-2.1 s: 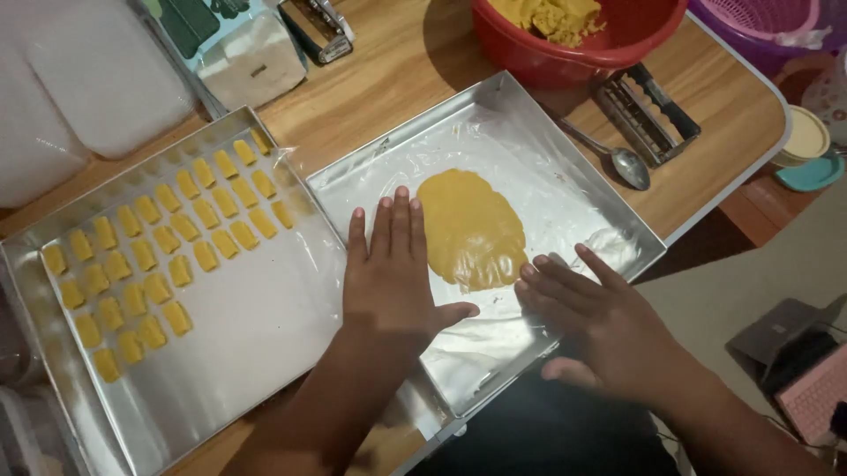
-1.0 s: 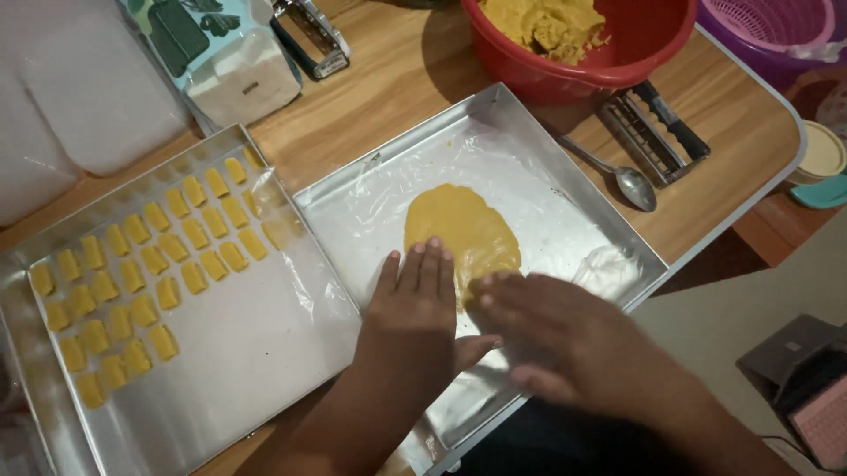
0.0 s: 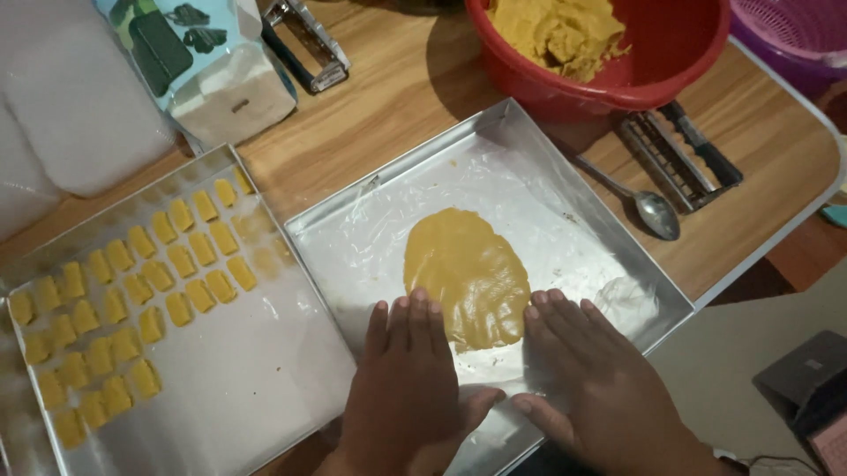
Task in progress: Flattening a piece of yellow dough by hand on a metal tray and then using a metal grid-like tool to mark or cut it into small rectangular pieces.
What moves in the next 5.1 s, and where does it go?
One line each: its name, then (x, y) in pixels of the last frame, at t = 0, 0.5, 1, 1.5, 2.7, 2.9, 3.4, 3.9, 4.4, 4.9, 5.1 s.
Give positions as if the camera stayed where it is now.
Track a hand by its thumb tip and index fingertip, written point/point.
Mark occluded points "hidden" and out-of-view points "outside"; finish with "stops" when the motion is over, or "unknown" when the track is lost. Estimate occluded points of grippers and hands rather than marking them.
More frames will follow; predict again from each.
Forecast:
left hand: (500, 394)/(432, 300) (513, 408)/(461, 293) (476, 368)/(444, 280) (482, 391)/(433, 312) (485, 398)/(444, 332) (472, 401)/(447, 320) (479, 405)/(455, 309) (485, 424)/(451, 349) (488, 413)/(467, 317) (496, 407)/(483, 303) (495, 414)/(485, 311)
right hand: (514, 398)/(528, 316) (549, 383)/(544, 316) (549, 377)/(539, 323) (547, 370)/(539, 324) (546, 369)/(537, 330) (548, 366)/(537, 331) (547, 365)/(537, 331) (546, 367)/(538, 332) (548, 366)/(534, 339) (548, 366)/(539, 338) (547, 366)/(536, 328)

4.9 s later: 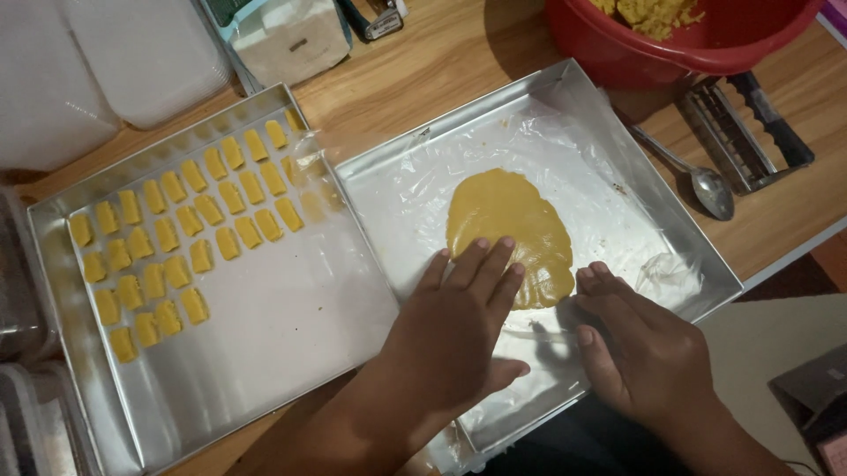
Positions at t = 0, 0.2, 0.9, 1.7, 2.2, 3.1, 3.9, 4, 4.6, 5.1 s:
left hand: (525, 366)/(522, 263) (522, 373)/(521, 273) (588, 399)/(572, 284) (538, 332)/(458, 233) (533, 323)/(453, 217) (538, 325)/(479, 203) (577, 376)/(503, 322) (570, 359)/(516, 241) (587, 380)/(564, 281) (516, 299)/(516, 268)
right hand: (587, 326)/(578, 300) (586, 326)/(577, 291) (595, 327)/(578, 297) (592, 327)/(577, 301) (593, 326)/(577, 304) (591, 324)/(578, 291) (591, 326)/(579, 294) (590, 326)/(578, 300) (595, 325)/(584, 283) (586, 331)/(579, 274)

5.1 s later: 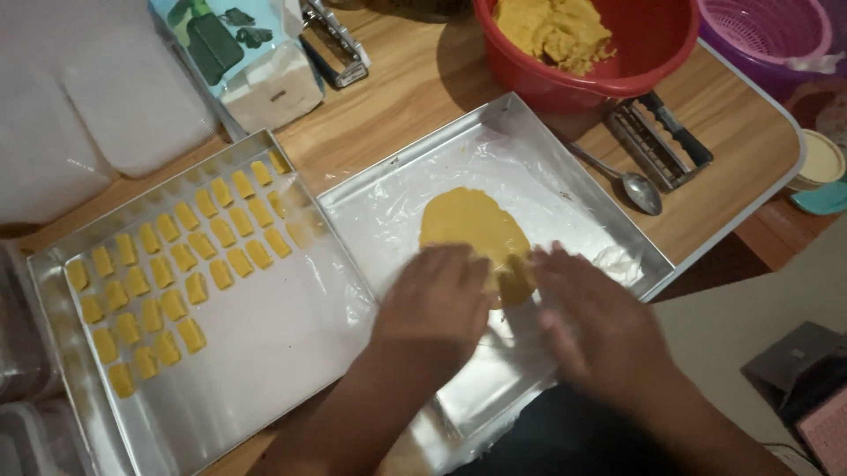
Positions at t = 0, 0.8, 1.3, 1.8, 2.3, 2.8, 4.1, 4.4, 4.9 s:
left hand: (486, 296)/(483, 270) (483, 313)/(443, 241) (485, 312)/(446, 243) (536, 346)/(506, 274) (478, 321)/(455, 271) (451, 334)/(446, 280) (476, 354)/(429, 309) (486, 360)/(431, 306) (484, 359)/(430, 304)
right hand: (546, 315)/(534, 266) (506, 344)/(522, 259) (496, 334)/(469, 267) (522, 278)/(497, 223) (475, 320)/(436, 263) (451, 239)/(420, 194) (494, 308)/(446, 312) (457, 307)/(410, 270) (453, 250)/(414, 194)

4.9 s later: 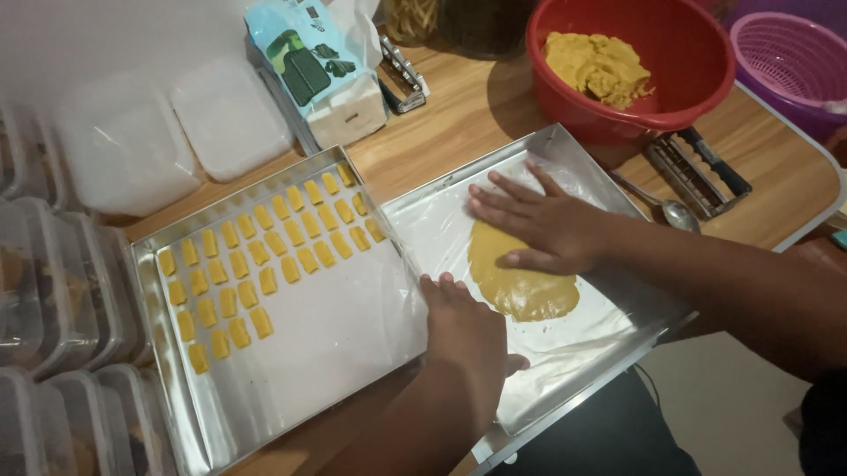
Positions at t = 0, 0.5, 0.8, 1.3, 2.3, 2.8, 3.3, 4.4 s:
clear plastic sheet: (521, 271) (521, 271) (521, 271) (521, 271) (545, 268) (514, 212) hidden (357, 136)
left hand: (527, 364)/(476, 310) (521, 359)/(478, 319) (527, 361)/(479, 310) (524, 358)/(474, 268) (590, 380)/(510, 322) (551, 355)/(460, 219) (515, 299)/(388, 167) (360, 240)/(234, 130)
right hand: (505, 258)/(471, 206) (503, 317)/(464, 249) (524, 351)/(473, 300) (618, 396)/(596, 329) (628, 265)/(615, 253) (572, 131)/(569, 139) unknown

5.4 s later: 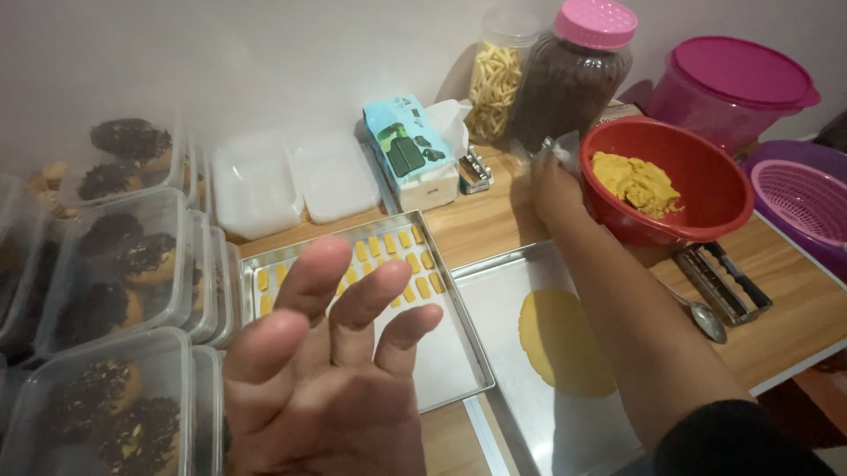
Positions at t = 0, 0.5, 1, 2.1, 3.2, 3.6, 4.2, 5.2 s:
clear plastic sheet: (551, 156) (543, 158) (543, 153) (555, 154) (537, 160) (525, 183) stops
left hand: (259, 434)/(289, 329) (219, 463)/(266, 467) (211, 459)/outside (150, 434)/(218, 416) (287, 233)/(324, 234) (286, 228)/(338, 237) (525, 246)/(608, 299) outside
right hand: (545, 191)/(543, 174) (532, 168)/(525, 135) (514, 180)/(537, 175) (514, 187)/(545, 185) (483, 194)/(471, 170) (534, 147)/(536, 137) (771, 277)/(775, 264) (757, 295)/(756, 300)

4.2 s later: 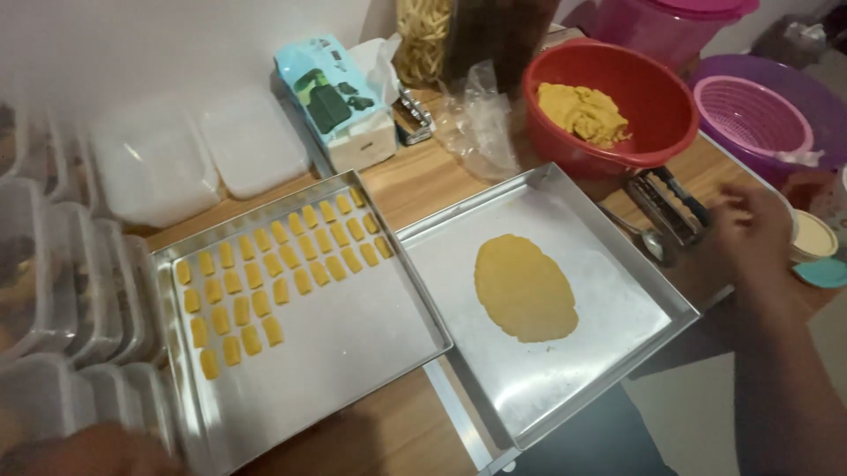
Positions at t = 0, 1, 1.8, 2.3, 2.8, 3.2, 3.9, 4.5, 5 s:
clear plastic sheet: (476, 126) (476, 126) (476, 126) (476, 126) (476, 126) (476, 126) (476, 126) (472, 114) (477, 101)
left hand: (403, 222)/(547, 270) (569, 426)/(572, 431) (601, 381)/(573, 320) (598, 380)/(570, 336) (597, 379)/(568, 346) (598, 381)/(565, 352) (598, 383)/(570, 354) stops
right hand: (720, 200)/(723, 187) (706, 220)/(706, 225) unknown

